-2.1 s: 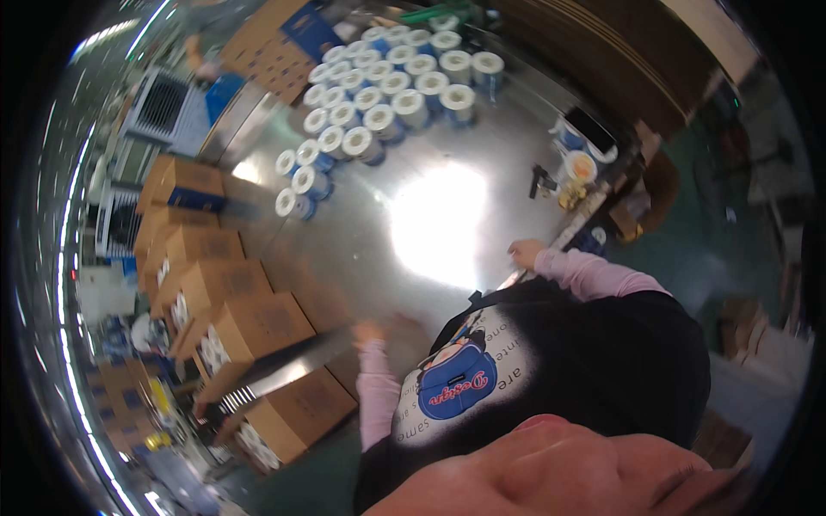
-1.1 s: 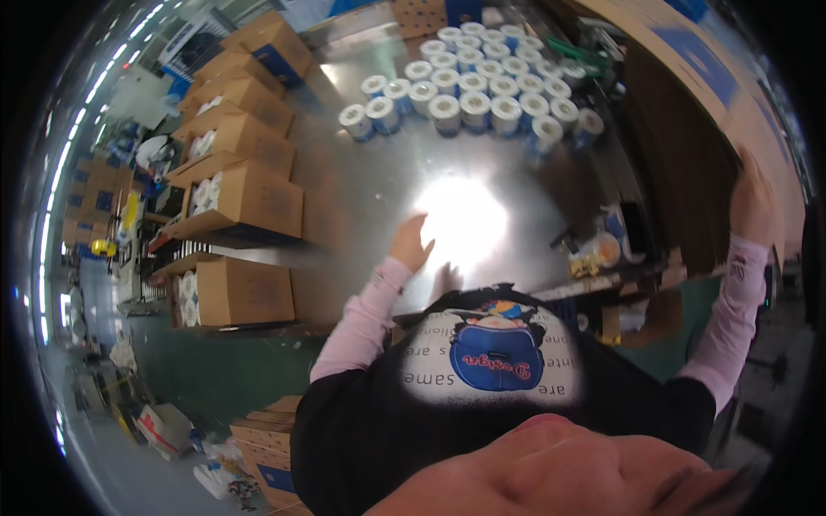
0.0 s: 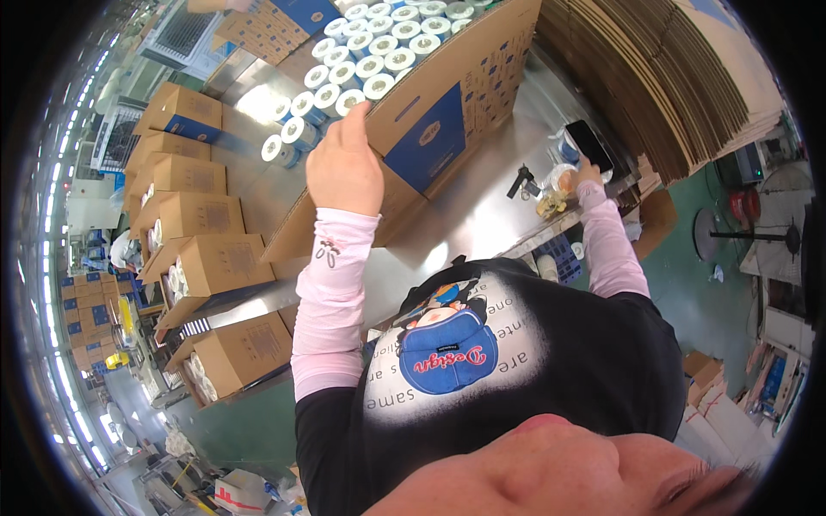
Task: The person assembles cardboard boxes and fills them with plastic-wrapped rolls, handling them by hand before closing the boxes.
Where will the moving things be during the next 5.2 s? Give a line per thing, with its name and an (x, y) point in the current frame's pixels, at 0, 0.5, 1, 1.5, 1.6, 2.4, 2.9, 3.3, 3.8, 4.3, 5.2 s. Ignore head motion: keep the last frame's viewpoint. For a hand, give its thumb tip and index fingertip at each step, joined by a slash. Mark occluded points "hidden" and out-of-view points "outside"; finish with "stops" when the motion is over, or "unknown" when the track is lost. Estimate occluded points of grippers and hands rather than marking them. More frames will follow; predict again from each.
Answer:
brown cardboard box with blue print: (426, 139) (426, 137) (438, 123) (440, 128) (441, 129) (446, 132) (446, 128) (445, 126) (462, 140) (453, 148) (470, 150)
mandarin orange: (568, 181) (492, 161) (419, 172) (420, 170) (424, 174) (431, 185) (428, 175) (423, 174) (421, 176) (400, 161) (391, 176)
orange peel: hidden hidden hidden hidden hidden hidden hidden hidden (428, 158) (491, 182) hidden
left hand: (363, 138)/(364, 107) (400, 158)/(394, 139) (421, 182)/(400, 163) (422, 187)/(405, 167) (424, 192)/(409, 172) (422, 204)/(414, 168) (411, 188)/(417, 166) (407, 186)/(411, 167) (410, 188)/(403, 181) (403, 172)/(389, 151) (399, 183)/(389, 162)
right hand: (571, 169)/(580, 158) (504, 152)/(505, 151) (419, 170)/(419, 156) (434, 172)/(433, 160) (436, 170)/(435, 161) (442, 169)/(424, 176) (431, 161)/(426, 170) (428, 152)/(419, 163) (423, 167)/(413, 177) (519, 183)/(507, 185) (562, 225)/(558, 231)

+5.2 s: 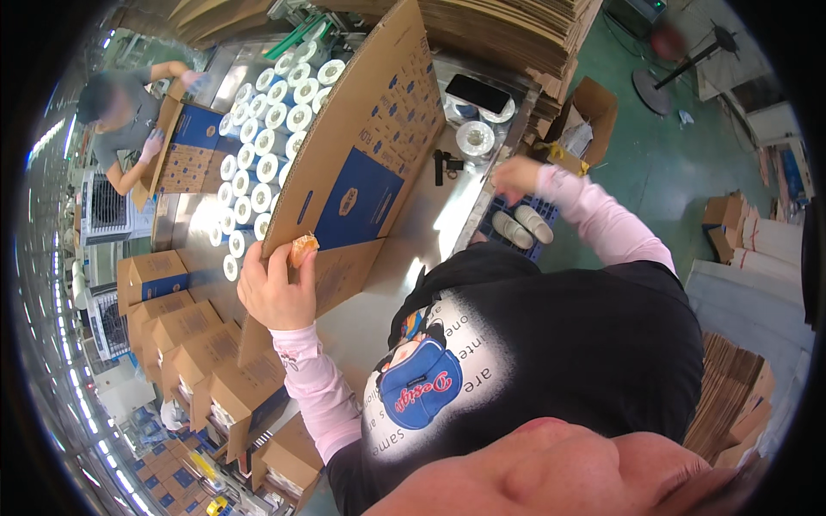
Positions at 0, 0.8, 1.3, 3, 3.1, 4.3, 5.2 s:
brown cardboard box with blue print: (346, 187) (354, 202) (333, 218) (270, 348) (267, 355) (346, 240) (287, 324)
mandarin orange: (303, 249) (350, 258) (477, 424) hidden hidden hidden hidden
left hand: (307, 254)/(286, 245) (346, 279)/(324, 257) (313, 264)/(299, 250) (250, 396)/(216, 379) (253, 404)/(219, 380) (304, 322)/(314, 305) (371, 264)/(370, 253)
right hand: (493, 182)/(494, 189) (355, 256)/(349, 243) (518, 405)/(506, 412) (314, 193)/(305, 205) (300, 177)/(299, 187) (381, 138)/(360, 121) (299, 226)/(273, 192)

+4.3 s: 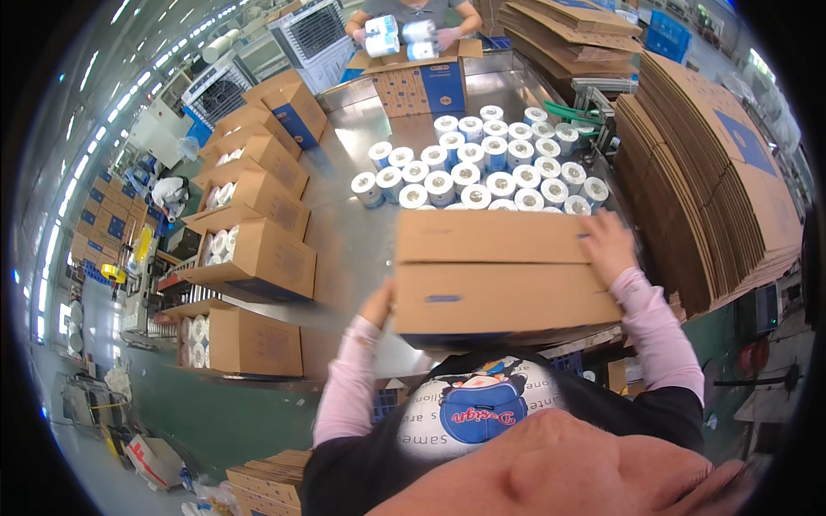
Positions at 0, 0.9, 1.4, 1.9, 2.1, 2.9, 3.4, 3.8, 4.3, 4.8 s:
brown cardboard box with blue print: (506, 275) (427, 272) (445, 286) (456, 309) (461, 302) stops
pair of plastic-wrapped rolls: hidden hidden hidden (438, 221) (438, 221) (445, 224) (451, 182) (450, 290) (484, 301) (475, 304)
pair of plastic-wrapped rolls: hidden hidden hidden hidden hidden (537, 203) (526, 216) (514, 263) (503, 290) (503, 290)
pair of plastic-wrapped rolls: hidden hidden hidden hidden hidden hidden hidden hidden (478, 179) (466, 193)
pair of plastic-wrapped rolls: hidden hidden hidden hidden hidden hidden hidden hidden (557, 200) (561, 221)
left hand: (393, 281)/(406, 279) (522, 307)/(518, 300) (313, 272)/(318, 270) (375, 263)/(374, 254) (383, 240)/(383, 253) (458, 231)/(442, 225) (432, 193)/(433, 190) (447, 306)/(449, 289) (503, 303)/(506, 298) (472, 206)/(474, 194)
right hand: (586, 246)/(586, 223) (496, 232)/(505, 193) (538, 254)/(538, 241) (543, 224)/(550, 209) (522, 214)/(538, 208) (531, 207)/(530, 202) (537, 201)/(535, 200) (535, 261)/(518, 254) (516, 250)/(507, 229) (566, 236)/(554, 222)

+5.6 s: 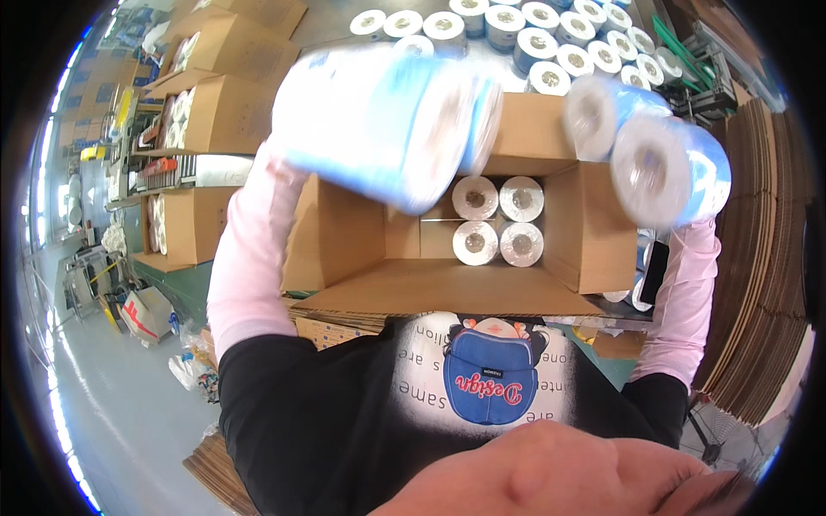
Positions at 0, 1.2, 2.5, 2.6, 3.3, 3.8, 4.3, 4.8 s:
pair of plastic-wrapped rolls: (385, 126) (387, 205) hidden hidden hidden hidden hidden hidden
pair of plastic-wrapped rolls: (645, 148) (423, 210) hidden hidden hidden hidden hidden hidden
pair of plastic-wrapped rolls: hidden (428, 68) (346, 229) (356, 228) (347, 226) stops
pair of plastic-wrapped rolls: hidden (565, 86) (401, 223) (406, 230) hidden hidden (401, 237) (401, 237)
pair of plastic-wrapped rolls: hidden hidden hidden hidden (545, 94) (528, 99) (492, 209) (454, 234)
pair of plastic-wrapped rolls: hidden hidden hidden (644, 179) (660, 169) (625, 191) (677, 138) (510, 234)
left hand: (376, 108)/(395, 76) (443, 77)/(436, 55) (346, 246)/(357, 231) (357, 243)/(369, 228) (564, 108)/(540, 86) (529, 95)/(517, 84) (465, 192)/(487, 183) (446, 248)/(464, 227)
right hand: (655, 172)/(649, 137) (603, 140)/(600, 119) (402, 247)/(394, 224) (403, 254)/(388, 227) (655, 184)/(658, 156) (616, 194)/(626, 184) (685, 167)/(669, 145) (513, 251)/(499, 229)

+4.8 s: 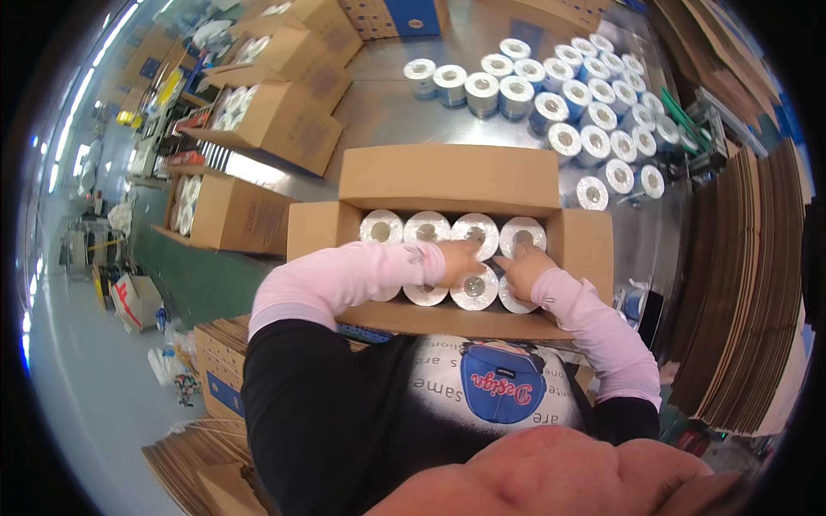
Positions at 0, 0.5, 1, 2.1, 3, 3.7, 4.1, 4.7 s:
pair of plastic-wrapped rolls: hidden (556, 128) (536, 137) (368, 243) (350, 235) stops
pair of plastic-wrapped rolls: hidden (605, 184) (593, 195) (417, 246) hidden (451, 219) (418, 244) (368, 218)
pair of plastic-wrapped rolls: hidden hidden hidden hidden (569, 149) (556, 153) (556, 153) (545, 165)
pair of plastic-wrapped rolls: hidden hidden hidden hidden (621, 155) (605, 228) (602, 253) (590, 253)
left hand: (465, 273)/(482, 257) (528, 174)/(533, 160) (541, 151)/(544, 143) (369, 261)/(383, 242) (573, 167)/(579, 148) (526, 223)/(546, 212) (417, 228)/(422, 212) (549, 179)/(554, 162)
right hand: (522, 281)/(511, 262) (589, 207)/(599, 186) (583, 204)/(590, 193) (428, 257)/(410, 227) (618, 154)/(620, 146) (586, 230)/(592, 224) (581, 251)/(586, 245) (573, 260)/(582, 251)

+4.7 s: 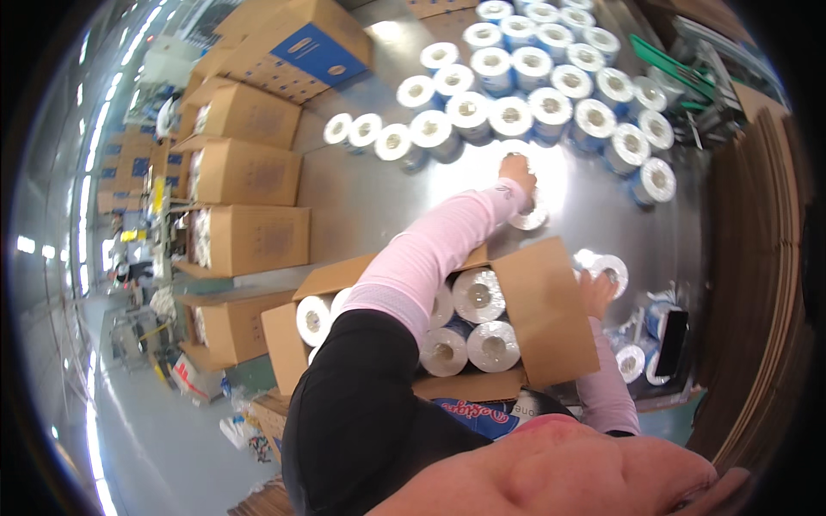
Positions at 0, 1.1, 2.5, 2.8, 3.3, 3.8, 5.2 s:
brown cardboard box with blue print: (426, 322) (426, 322) (446, 312) (447, 309) (353, 139) (322, 121) (322, 121)
pair of plastic-wrapped rolls: (523, 187) (432, 346) (393, 331) (410, 308) hidden hidden hidden
pair of plastic-wrapped rolls: (598, 273) (488, 349) (432, 353) (449, 334) hidden hidden hidden
left hand: (530, 204)/(532, 180) (366, 345)/(361, 317) (335, 344)/(302, 333) (331, 353)/(366, 338) (337, 233)/(364, 215) (385, 323)/(392, 319) (222, 305)/(222, 286)
right hand: (578, 287)/(588, 273) (496, 363)/(478, 346) (524, 353)/(520, 336) (531, 352)/(545, 327) (369, 190)/(380, 155) unknown

